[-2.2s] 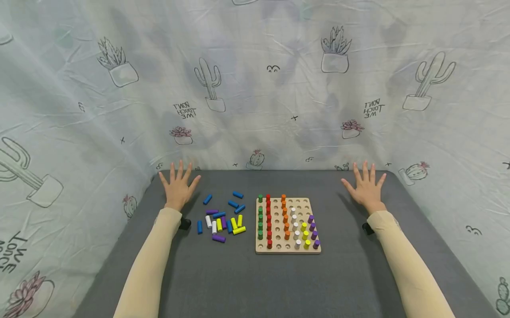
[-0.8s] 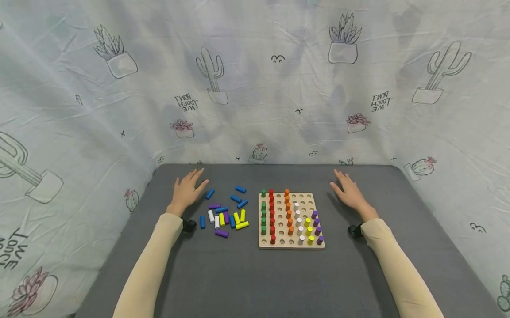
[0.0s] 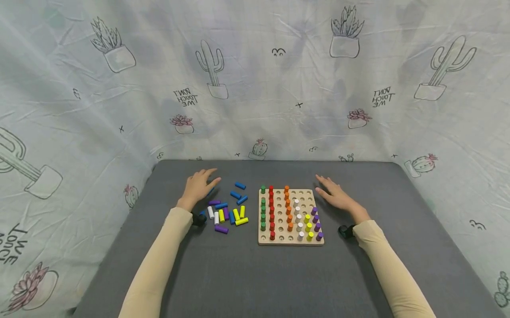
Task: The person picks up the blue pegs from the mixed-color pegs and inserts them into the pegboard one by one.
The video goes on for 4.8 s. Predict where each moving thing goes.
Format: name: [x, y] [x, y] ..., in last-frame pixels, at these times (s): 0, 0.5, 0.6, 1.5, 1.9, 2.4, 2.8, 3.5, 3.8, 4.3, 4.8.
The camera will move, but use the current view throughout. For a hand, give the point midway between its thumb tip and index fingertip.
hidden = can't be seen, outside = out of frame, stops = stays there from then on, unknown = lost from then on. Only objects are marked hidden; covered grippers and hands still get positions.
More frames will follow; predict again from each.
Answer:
blue wooden peg: [240, 185] [240, 185] [240, 185] [240, 185] [240, 185] [240, 185] [239, 185] [241, 183] [243, 181] [246, 179] [249, 178]
left hand: [215, 175] [224, 177] [226, 178] [234, 181] [237, 184] [241, 187] [241, 188] [241, 185] [242, 184] [244, 182] [248, 182]

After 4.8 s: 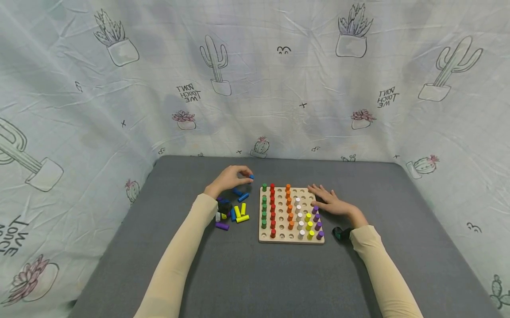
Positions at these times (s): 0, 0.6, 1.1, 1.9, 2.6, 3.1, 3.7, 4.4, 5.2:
blue wooden peg: [251, 177] [256, 177] [262, 177] [272, 177] [275, 179] [277, 179] [280, 183] stops
left hand: [250, 180] [255, 180] [260, 180] [272, 180] [275, 182] [277, 182] [279, 186] stops

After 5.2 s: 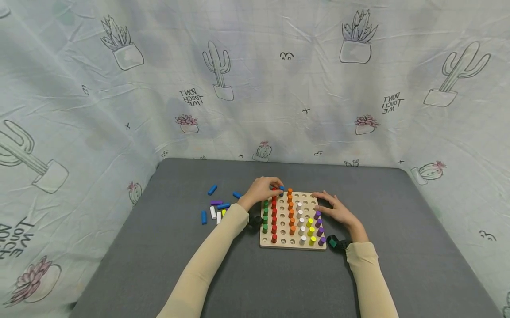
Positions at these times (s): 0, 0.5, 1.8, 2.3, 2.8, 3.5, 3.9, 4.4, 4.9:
left hand: [281, 191] [280, 190] [281, 192] [279, 189] [272, 187] [256, 187] [248, 188] [241, 191] [239, 195]

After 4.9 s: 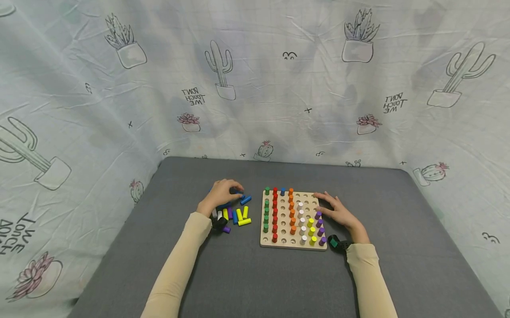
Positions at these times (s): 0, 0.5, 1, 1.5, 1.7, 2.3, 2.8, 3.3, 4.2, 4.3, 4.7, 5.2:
blue wooden peg: [238, 193] [240, 194] [241, 194] [242, 190] [244, 190] [248, 188] [253, 187] [258, 187] [270, 186] [271, 186] [277, 188] [282, 194]
left hand: [240, 194] [240, 197] [241, 197] [242, 193] [242, 192] [246, 191] [251, 190] [256, 190] [268, 190] [269, 190] [274, 191] [280, 194]

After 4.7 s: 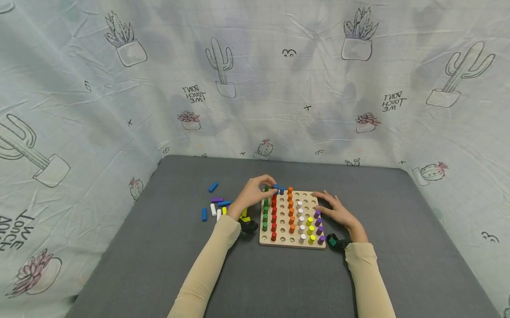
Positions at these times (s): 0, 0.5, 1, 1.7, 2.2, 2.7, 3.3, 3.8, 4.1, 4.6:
blue wooden peg: [277, 186] [281, 192] [283, 193] stops
left hand: [274, 189] [279, 192] [281, 195] [281, 196] [280, 196] [280, 197] [278, 193] [269, 189] [259, 187] [252, 191]

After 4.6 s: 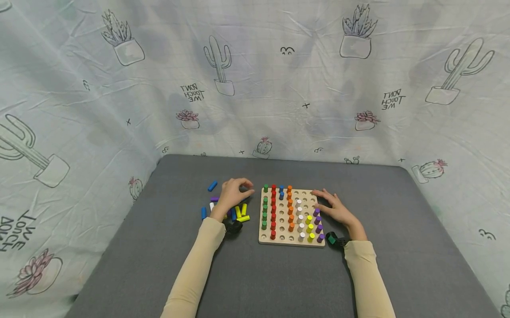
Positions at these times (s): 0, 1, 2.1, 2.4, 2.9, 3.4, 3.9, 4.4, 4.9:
blue wooden peg: hidden [245, 196] [249, 189] [252, 188] [257, 184] [264, 185] [272, 187] [279, 191] [281, 195]
left hand: [251, 190] [245, 197] [249, 192] [251, 190] [255, 187] [262, 188] [271, 190] [277, 193] [280, 198]

